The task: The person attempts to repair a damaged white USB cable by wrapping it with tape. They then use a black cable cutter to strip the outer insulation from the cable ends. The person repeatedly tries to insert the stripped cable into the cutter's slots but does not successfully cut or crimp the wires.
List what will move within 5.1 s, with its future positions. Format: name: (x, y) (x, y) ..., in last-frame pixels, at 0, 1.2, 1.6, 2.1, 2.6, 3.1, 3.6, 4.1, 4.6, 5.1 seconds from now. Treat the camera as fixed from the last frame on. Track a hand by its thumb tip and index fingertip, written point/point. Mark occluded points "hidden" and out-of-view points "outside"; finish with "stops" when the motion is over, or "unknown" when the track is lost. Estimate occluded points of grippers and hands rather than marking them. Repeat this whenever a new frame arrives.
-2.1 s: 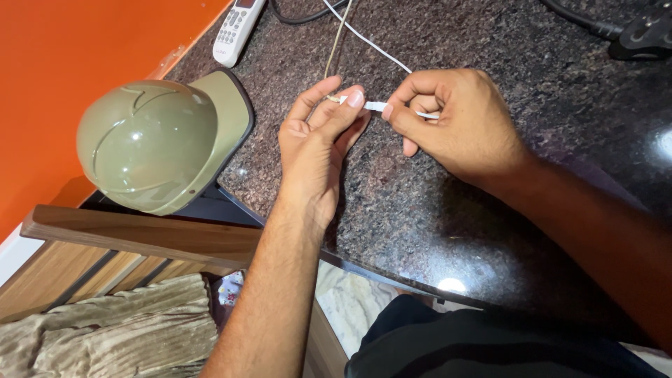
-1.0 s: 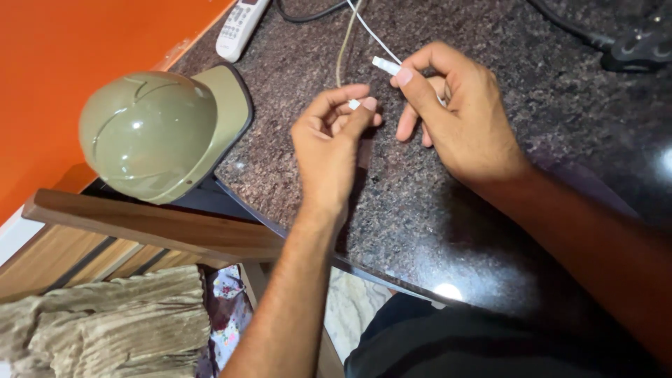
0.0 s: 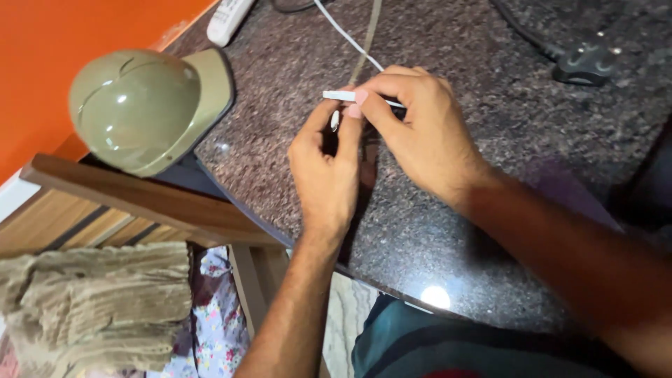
white USB cable: (368, 56) (376, 98) (378, 56) (332, 51) (354, 52) (362, 11) (404, 29) (355, 30) (374, 28) (339, 31)
beige charging cable: (370, 37) (350, 77) (355, 54) (375, 36) (388, 53) (383, 15) (391, 31) (319, 1) outside (318, 6)
left hand: (355, 107)/(355, 94) (344, 95)/(338, 104) (361, 109)/(354, 98) (363, 169)/(373, 105) (354, 138)/(353, 88) (358, 74)/(368, 64) (356, 79)/(362, 71) (397, 78)/(396, 69) (345, 67)/(369, 53) (368, 85)/(368, 80)

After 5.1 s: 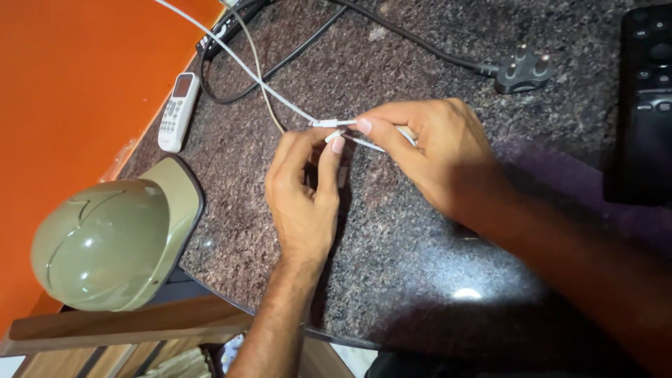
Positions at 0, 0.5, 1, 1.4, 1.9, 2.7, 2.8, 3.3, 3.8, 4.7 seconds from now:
white USB cable: (294, 108) (299, 105) (296, 112) (305, 112) (314, 103) (310, 117) (310, 108) stops
beige charging cable: (264, 92) (252, 92) (255, 93) (264, 95) (273, 84) (271, 85) (271, 89) (277, 89) stops
left hand: (338, 143)/(335, 137) (332, 151)/(332, 147) (341, 160)/(339, 143) (341, 150)/(339, 140) (353, 153)/(347, 139) (343, 149)/(337, 137) (345, 150)/(338, 138) (347, 155)/(342, 141) (347, 154)/(340, 141) (345, 149)/(339, 138)
right hand: (366, 126)/(356, 120) (375, 126)/(359, 126) (378, 127)/(366, 126) (361, 139)/(362, 142) (365, 137)/(362, 140) (363, 148)/(362, 153) (362, 138)/(359, 144) (362, 139)/(359, 141) (363, 142)/(361, 145) (365, 135)/(362, 139)

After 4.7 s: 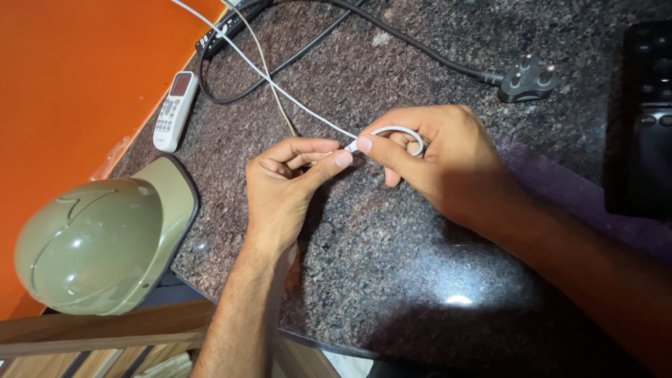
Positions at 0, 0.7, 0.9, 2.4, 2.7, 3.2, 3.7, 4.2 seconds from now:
white USB cable: (310, 111) (311, 108) (311, 109) (350, 63) (333, 77) (328, 79) (327, 72) (307, 84)
beige charging cable: (274, 92) (281, 90) (280, 93) (293, 80) (304, 78) (312, 79) (313, 76) (294, 91)
left hand: (344, 158)/(337, 146) (344, 164)/(342, 151) (344, 161)/(340, 147) (360, 172)/(351, 136) (353, 166)/(352, 149) (338, 143)/(342, 122) (333, 151)/(341, 125) (339, 152)/(351, 126)
right hand: (365, 146)/(362, 149) (365, 147)/(359, 149) (364, 147)/(359, 151) (400, 142)/(369, 103) (395, 141)/(370, 102) (368, 164)/(352, 135) (363, 168)/(352, 139) (345, 220)/(348, 157)

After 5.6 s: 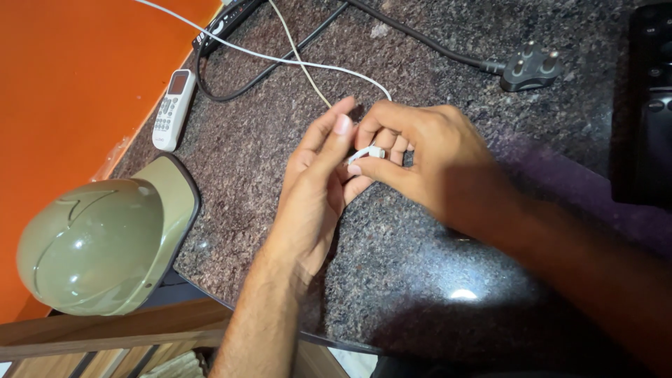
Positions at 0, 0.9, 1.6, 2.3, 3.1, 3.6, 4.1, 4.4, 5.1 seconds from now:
white USB cable: (331, 68) (341, 60) (338, 52) (344, 46) (351, 44) (354, 40) (356, 46) (352, 41) (329, 63)
beige charging cable: (304, 71) (279, 87) (263, 85) (263, 87) (265, 90) (270, 85) (266, 83) (290, 87) (292, 79)
left hand: (339, 120)/(350, 97) (365, 134)/(376, 120) (363, 136)/(369, 120) (370, 138)/(375, 115) (370, 144)/(380, 114) (375, 141)/(377, 118) (377, 169)/(355, 118) (345, 178)/(344, 151) (315, 172)/(300, 129)
right hand: (358, 163)/(365, 147) (380, 131)/(381, 115) (388, 116)/(382, 110) (387, 120)/(377, 108) (386, 132)/(380, 100) (381, 125)/(375, 102) (368, 139)/(381, 106) (378, 118)/(396, 107) (384, 137)/(377, 103)

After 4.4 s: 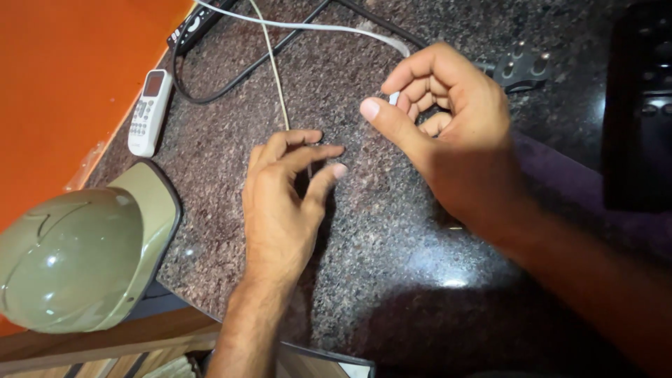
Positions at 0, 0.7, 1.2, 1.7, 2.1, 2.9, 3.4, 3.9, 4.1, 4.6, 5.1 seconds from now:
white USB cable: (341, 28) (318, 53) (341, 38) outside (341, 2) (297, 33) (297, 47) (314, 44) (330, 43) (328, 40) (316, 52)
beige charging cable: (277, 80) (279, 72) (308, 66) (355, 68) (336, 59) (287, 58) (278, 60) (285, 71) (302, 78) (303, 86) (294, 87)
black three-pin plug with cord: (520, 71) (520, 71) (520, 71) (520, 71) (520, 71) (430, 143) (376, 186) (360, 167) (364, 160) (363, 154) (359, 153)
left hand: (338, 174)/(336, 146) (306, 169)/(289, 125) (311, 148)/(293, 105) (354, 144)/(337, 101) (361, 142)/(356, 125) (319, 143)/(307, 110) (290, 144)/(296, 128) (316, 145)/(310, 128) (356, 153)/(344, 133) (350, 149)/(346, 132) (347, 141)/(347, 136)
right hand: (371, 110)/(389, 98) (377, 130)/(369, 95) (369, 147)/(372, 140) (362, 130)/(367, 118) (370, 129)/(363, 120) (411, 160)/(411, 109) (394, 220)/(376, 164) (360, 204)/(352, 145) (361, 200)/(356, 137) (365, 185)/(373, 124) (364, 184)/(360, 118)

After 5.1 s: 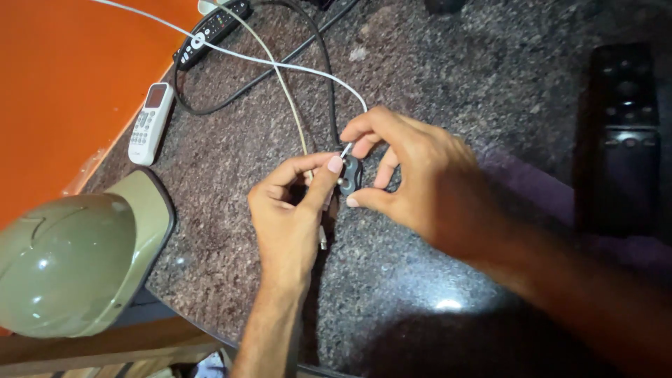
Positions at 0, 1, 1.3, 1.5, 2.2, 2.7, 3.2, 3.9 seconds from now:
white USB cable: (315, 72) (338, 78) (332, 75) (308, 64) (225, 151) (245, 143) (259, 119) (263, 118)
beige charging cable: (291, 103) (305, 113) (306, 115) (299, 107) (316, 109) (312, 105) (303, 111) (305, 106)
black three-pin plug with cord: (350, 174) (352, 173) (354, 170) (348, 169) (344, 172) (341, 169) (344, 179) (336, 183)
left hand: (339, 158)/(340, 154) (338, 170)/(346, 140) (343, 164)/(347, 139) (342, 172)/(342, 145) (341, 194)/(329, 163) (341, 189)/(331, 151) (356, 202)/(331, 160) (360, 191)/(330, 166)
right hand: (353, 202)/(353, 138) (355, 195)/(339, 123) (353, 190)/(339, 130) (354, 192)/(340, 133) (354, 197)/(340, 136) (354, 193)/(339, 142) (371, 173)/(344, 131) (378, 157)/(356, 153)

